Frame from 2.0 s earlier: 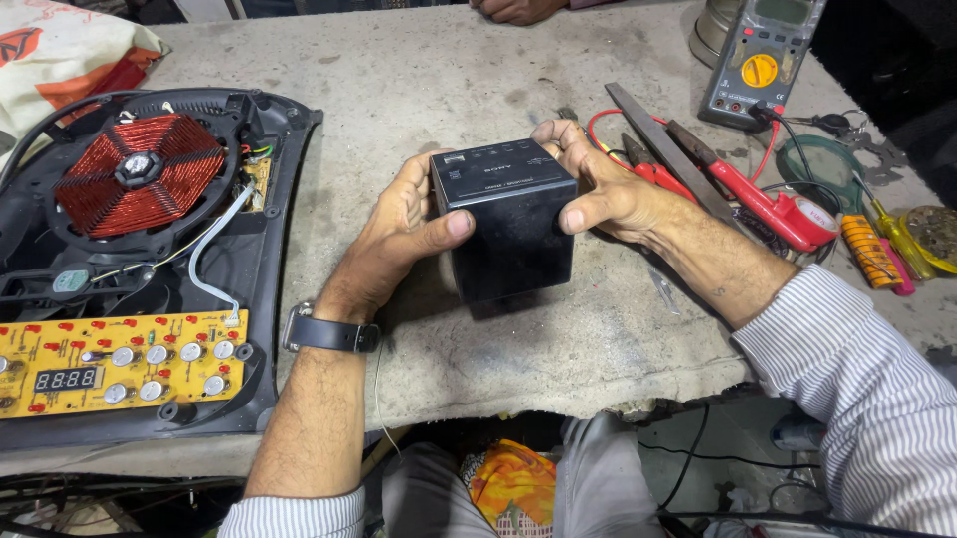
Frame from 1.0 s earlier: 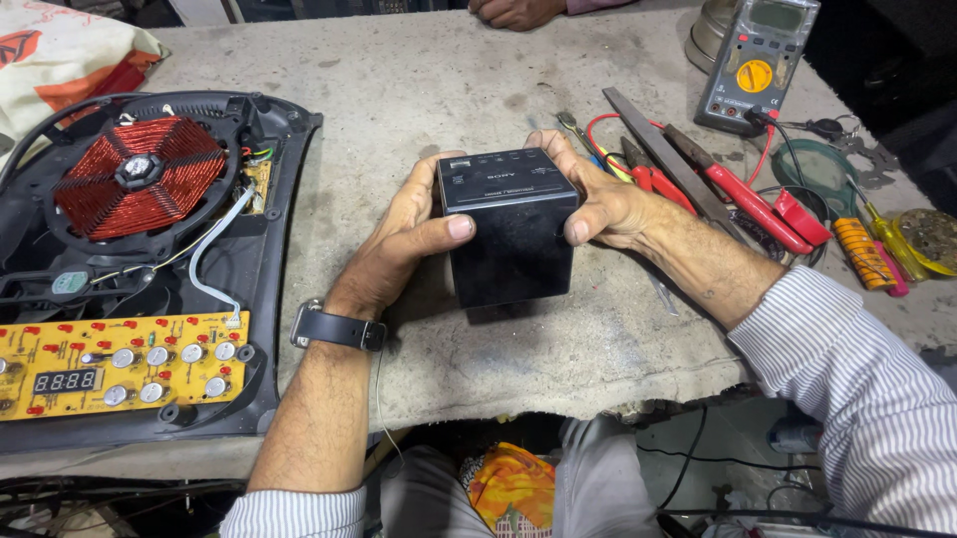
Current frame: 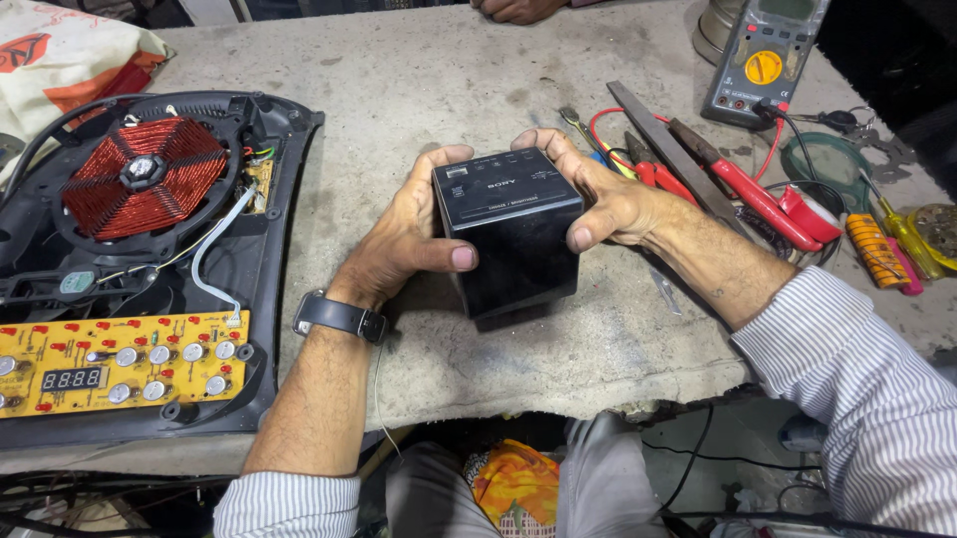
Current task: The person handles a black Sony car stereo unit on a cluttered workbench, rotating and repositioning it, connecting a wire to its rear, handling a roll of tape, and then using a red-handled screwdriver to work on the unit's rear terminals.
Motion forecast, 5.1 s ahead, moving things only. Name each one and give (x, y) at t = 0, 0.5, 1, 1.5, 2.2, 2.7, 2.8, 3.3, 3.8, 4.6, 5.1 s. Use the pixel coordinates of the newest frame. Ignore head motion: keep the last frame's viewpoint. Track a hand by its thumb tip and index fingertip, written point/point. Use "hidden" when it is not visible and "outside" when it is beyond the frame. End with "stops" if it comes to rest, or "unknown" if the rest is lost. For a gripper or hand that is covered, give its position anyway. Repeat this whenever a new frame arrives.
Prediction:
black Sony cube unit: (508, 230) (509, 229) (511, 229) (510, 227) (509, 227) (510, 227) (510, 226) (508, 224) (506, 221) (506, 214) (504, 211)
left hand: (473, 262)/(466, 152) (473, 260)/(456, 144) (474, 257)/(448, 140) (475, 255)/(434, 136) (474, 258)/(440, 141) (474, 258)/(440, 141) (475, 256)/(442, 141) (475, 244)/(447, 142) (469, 229)/(455, 151) (459, 202)/(453, 151) (464, 199)/(453, 147)
right hand: (568, 240)/(507, 143) (570, 235)/(511, 138) (569, 232)/(511, 139) (572, 230)/(517, 130) (571, 230)/(528, 129) (569, 228)/(527, 131) (572, 225)/(530, 130) (574, 213)/(529, 130) (539, 267)/(535, 122) (542, 191)/(522, 133) (544, 192)/(550, 101)

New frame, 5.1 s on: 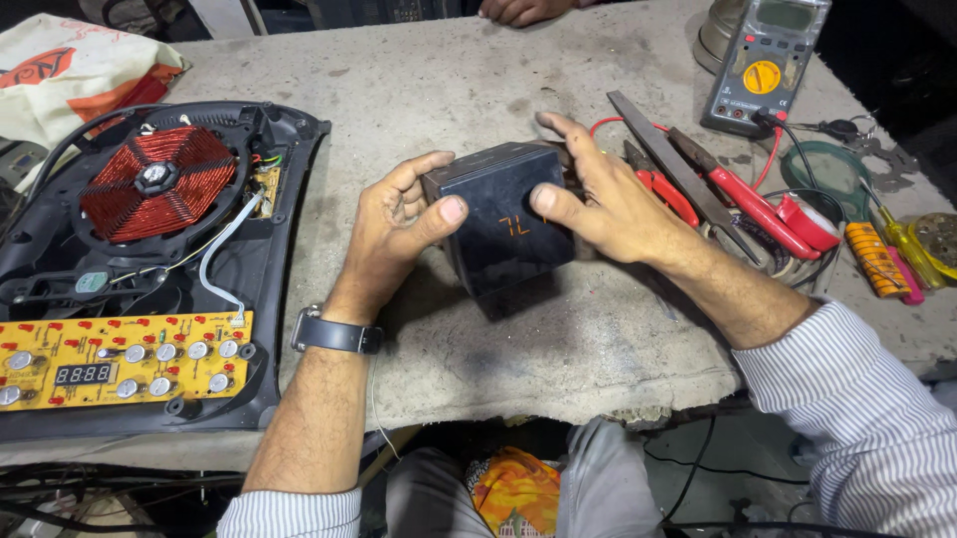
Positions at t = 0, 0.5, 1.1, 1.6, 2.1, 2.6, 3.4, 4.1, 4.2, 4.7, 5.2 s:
black Sony cube unit: (499, 218) (465, 195) (470, 198) (455, 191) (471, 198) (475, 215) (471, 220) (480, 223) stops
roll of clear tape: (778, 257) (778, 257) (778, 257) (778, 257) (778, 257) (778, 257) (778, 257) (761, 270) (771, 280) (769, 306) (813, 298)
left hand: (458, 207)/(451, 155) (453, 207)/(413, 142) (452, 218)/(428, 143) (397, 166)/(407, 137) (409, 176)/(412, 145) (436, 213)/(428, 159) (484, 280)/(421, 156) (465, 271)/(365, 178) (477, 292)/(424, 239) (619, 378)/(626, 353) (679, 367)/(689, 321)
right hand: (537, 200)/(546, 112) (506, 265)/(534, 114) (521, 187)/(514, 128) (437, 103)/outside (348, 415)/(303, 263) (627, 121)/(637, 69) (942, 432)/(896, 422) (766, 294)/(776, 272) (786, 297)/(794, 277) (799, 333)/(807, 318) (831, 275)/(823, 288)

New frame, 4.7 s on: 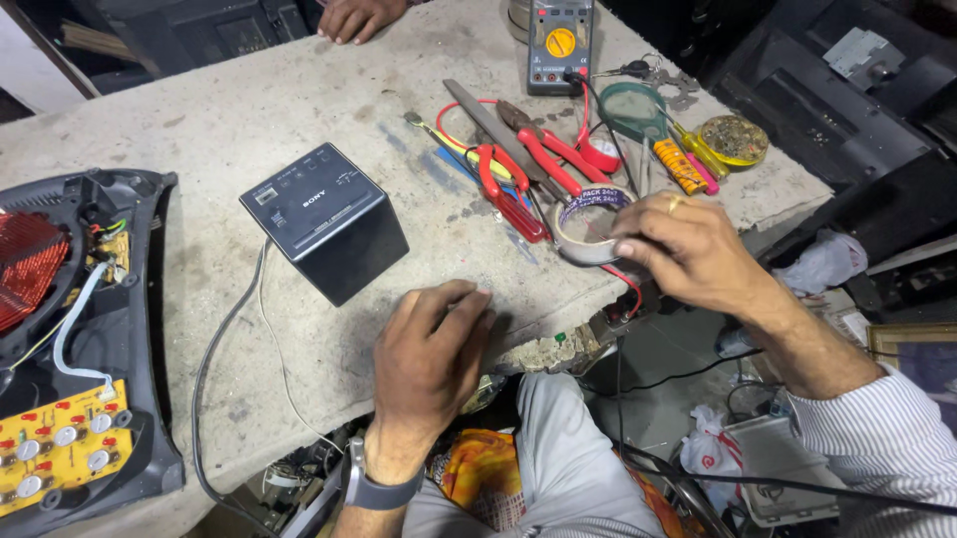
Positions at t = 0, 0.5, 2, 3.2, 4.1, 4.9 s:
roll of clear tape: (595, 224) (625, 209) (604, 285) (464, 203) (433, 185) (425, 180)
left hand: (489, 320)/(484, 296) (533, 294)/(525, 253) (558, 295)/(565, 277) (324, 309)/(299, 322) (315, 291)/(284, 311) (294, 285)/(279, 293)
right hand: (631, 240)/(634, 227) (637, 186)/(643, 200) (629, 217)/(592, 235) (450, 242)/(485, 227) (414, 227)/(450, 206) (413, 221)/(441, 198)

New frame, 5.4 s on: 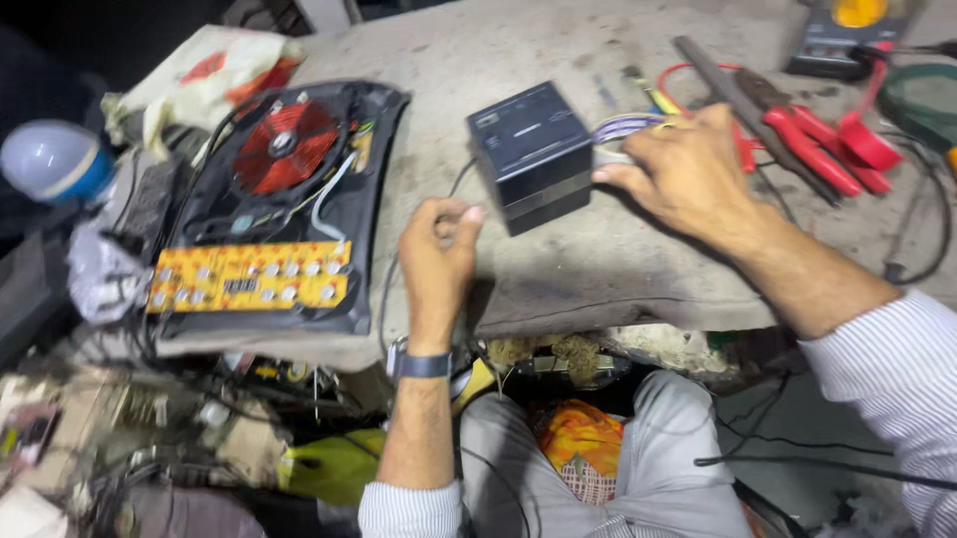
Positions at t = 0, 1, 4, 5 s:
roll of clear tape: (631, 143) (628, 148) (622, 159) (618, 222)
left hand: (476, 213)/(465, 209) (516, 223)/(525, 146) (409, 363)/(363, 328) (587, 156)/(578, 110)
right hand: (593, 179)/(631, 164) (583, 185)/(616, 156) (605, 192)/(626, 164) (589, 273)/(610, 278)

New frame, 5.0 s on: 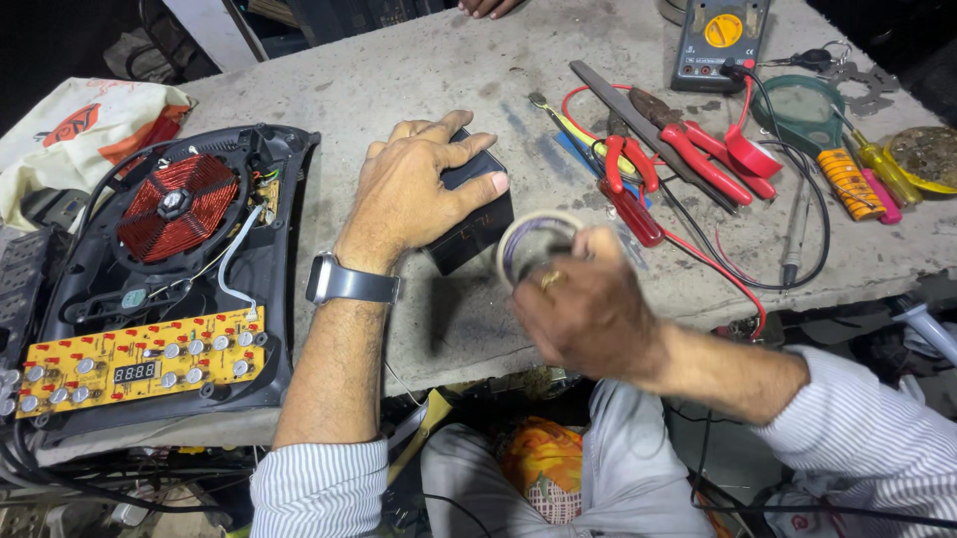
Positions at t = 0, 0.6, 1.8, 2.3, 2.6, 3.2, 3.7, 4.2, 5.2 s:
black Sony cube unit: (461, 206) (449, 194) stops
roll of clear tape: (541, 251) (566, 374) (647, 339) (636, 369) (632, 364) (633, 377) (649, 383) (639, 355) (760, 94)
left hand: (503, 188)/(489, 143) (392, 206)/(408, 158) (538, 375)/(499, 326) (499, 342)/(476, 311) (547, 364)/(504, 314) (554, 344)/(589, 342) (603, 414)/(600, 377) (656, 441)/(650, 412) (478, 259)/(339, 144)
right hand: (521, 304)/(541, 307) (577, 445)/(592, 423) (654, 408)/(668, 373) (682, 424)/(669, 396) (666, 436)/(670, 399) (737, 354)/(688, 367) (731, 274)/(685, 351) (772, 457)/(693, 281) (597, 217)/(625, 120)

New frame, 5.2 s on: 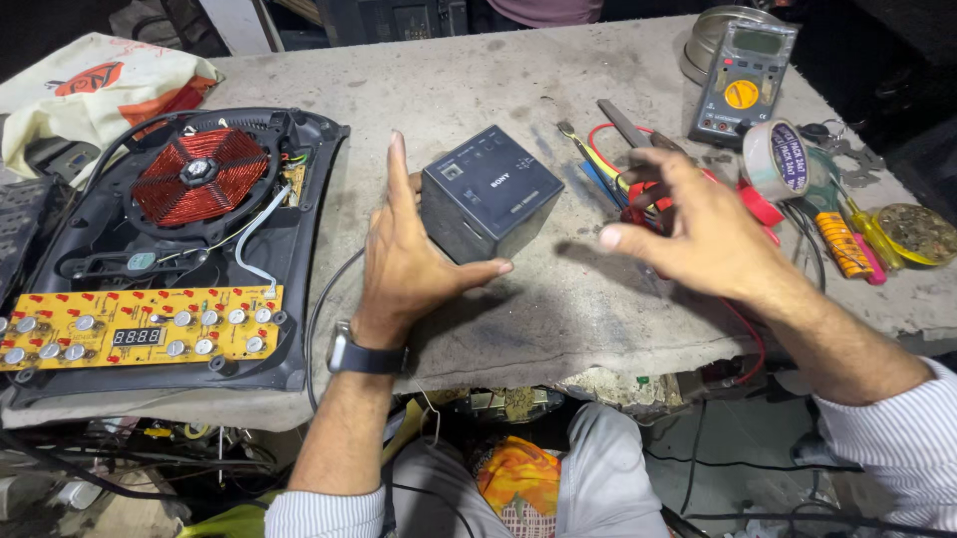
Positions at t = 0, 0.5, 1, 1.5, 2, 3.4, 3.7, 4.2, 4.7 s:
black Sony cube unit: (489, 199) (496, 187) (540, 202) (494, 197) (486, 213) (457, 229) (450, 227) (441, 196) (459, 209)
red-handled screwdriver: (656, 250) (656, 250) (656, 250) (656, 250) (656, 250) (656, 250) (652, 248) (724, 210) (854, 208)
left hand: (505, 271)/(390, 143) (518, 269)/(544, 246) (418, 201)/(316, 82) (494, 233)/(419, 144) (496, 229)/(419, 152) (415, 218)/(407, 180) (406, 213)/(400, 179) (386, 171)/(405, 164) (675, 297)/(662, 236)
right hand: (619, 247)/(652, 162) (541, 257)/(543, 129) (599, 250)/(541, 170) (543, 185)/(516, 182) (525, 189)/(505, 201) (758, 122)/(751, 104) (672, 264)/(694, 253) (734, 221)/(756, 209) outside/(905, 172)

